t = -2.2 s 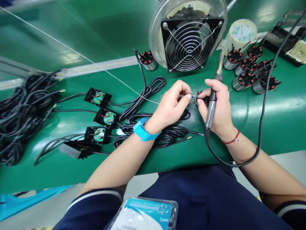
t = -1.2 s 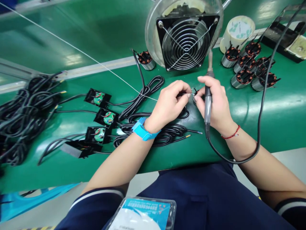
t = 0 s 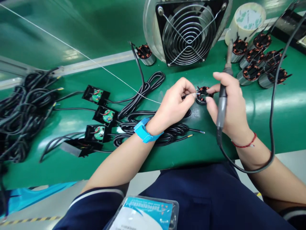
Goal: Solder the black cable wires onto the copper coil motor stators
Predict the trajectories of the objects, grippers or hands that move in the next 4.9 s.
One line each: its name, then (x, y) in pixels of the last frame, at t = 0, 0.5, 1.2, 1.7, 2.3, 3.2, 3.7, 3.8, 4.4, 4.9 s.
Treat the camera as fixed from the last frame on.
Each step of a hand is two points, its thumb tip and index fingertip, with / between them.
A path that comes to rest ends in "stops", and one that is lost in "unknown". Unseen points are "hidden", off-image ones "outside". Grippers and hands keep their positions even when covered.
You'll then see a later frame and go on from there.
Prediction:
soldering iron: (223, 97) (251, 135) (244, 134) (246, 135) (236, 97) (216, 97) (219, 96) (221, 97) (217, 101) (225, 93)
solder wire: (124, 82) (131, 87) (133, 88) (133, 88) (128, 84) (116, 80) (118, 81) stops
copper coil motor stator: (203, 95) (204, 95) (204, 95) (204, 95) (204, 95) (201, 98) (202, 98) (204, 98) (204, 103) (206, 108)
black circuit box with cable: (106, 116) (110, 114) (111, 114) (111, 114) (106, 116) (99, 117) stops
left hand: (192, 94)/(193, 95) (194, 96)/(197, 96) (195, 94)/(198, 95) (195, 94)/(197, 95) (195, 96)/(195, 96) (196, 94)/(194, 98) (197, 95)/(194, 98) (197, 95)/(194, 97) (198, 95)/(195, 101) (199, 98)/(194, 103)
right hand: (207, 99)/(210, 76) (223, 124)/(228, 114) (219, 125)/(222, 116) (220, 124)/(223, 113) (215, 100)/(213, 80) (202, 100)/(200, 82) (201, 102)/(205, 81) (203, 101)/(206, 82) (206, 97)/(204, 81) (205, 98)/(209, 75)

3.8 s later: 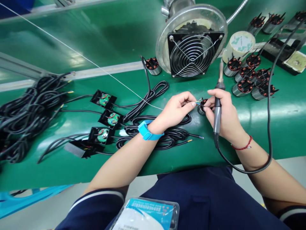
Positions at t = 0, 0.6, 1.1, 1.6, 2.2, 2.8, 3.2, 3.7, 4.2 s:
copper coil motor stator: (203, 106) (203, 110) (205, 115) stops
right hand: (203, 109)/(206, 93) (205, 105)/(204, 91) (204, 107)/(208, 88) (200, 108)/(199, 92) (202, 109)/(204, 88) (204, 108)/(203, 95) (203, 109)/(204, 93) (202, 107)/(204, 89) (204, 108)/(208, 90)

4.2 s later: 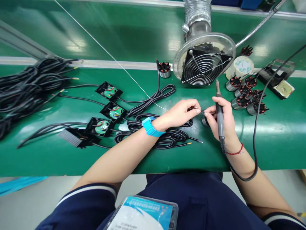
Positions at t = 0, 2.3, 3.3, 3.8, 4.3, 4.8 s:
soldering iron: (220, 117) (220, 115) (210, 125) (216, 125) (219, 126) (221, 125)
solder wire: (139, 86) (107, 56) stops
copper coil motor stator: (206, 121) (169, 71) (165, 72) stops
left hand: (201, 111)/(198, 114) (174, 75)/(169, 70) (168, 76)/(164, 73) (168, 76)/(164, 72) (169, 76)/(166, 72) (170, 76)/(167, 71)
right hand: (206, 115)/(212, 100) (208, 118)/(210, 109) (205, 118)/(201, 112) (210, 118)/(205, 111) (212, 118)/(209, 111) (213, 117)/(210, 110)

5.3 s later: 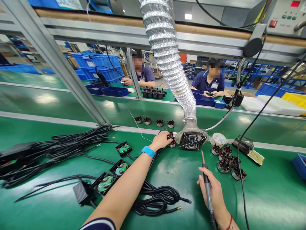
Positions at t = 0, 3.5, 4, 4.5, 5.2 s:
solder wire: (138, 126) hidden hidden (125, 134) (159, 150)
black circuit box with cable: (124, 149) (153, 127) (143, 113) stops
black circuit box with cable: (120, 169) (150, 117) hidden hidden hidden
left hand: (172, 139)/(170, 136) (147, 115)/(146, 114) (150, 94)/(148, 92) (158, 172)/(155, 179) (191, 180)/(189, 178)

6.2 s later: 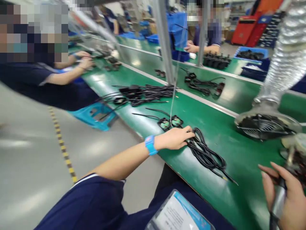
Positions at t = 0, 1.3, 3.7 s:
soldering iron: (280, 195) (261, 187) (250, 170)
solder wire: (172, 105) (200, 112) (210, 108)
left hand: (185, 144)/(194, 137) (224, 151)/(222, 157) (225, 159)/(227, 161)
right hand: (263, 178)/(272, 165) (252, 180)/(250, 171) (243, 170)/(246, 159)

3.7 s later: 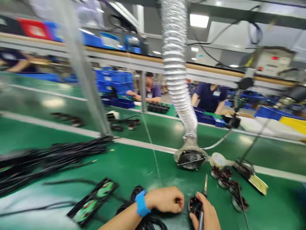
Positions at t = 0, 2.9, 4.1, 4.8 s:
soldering iron: (203, 208) hidden (209, 217) (209, 210)
solder wire: (154, 153) (153, 149) (157, 153) (148, 161)
black circuit box with cable: (104, 190) (108, 190) (114, 189) (111, 187)
left hand: (178, 212)/(181, 212) (196, 196)/(194, 207) (195, 207)/(190, 218) (188, 200)/(186, 203)

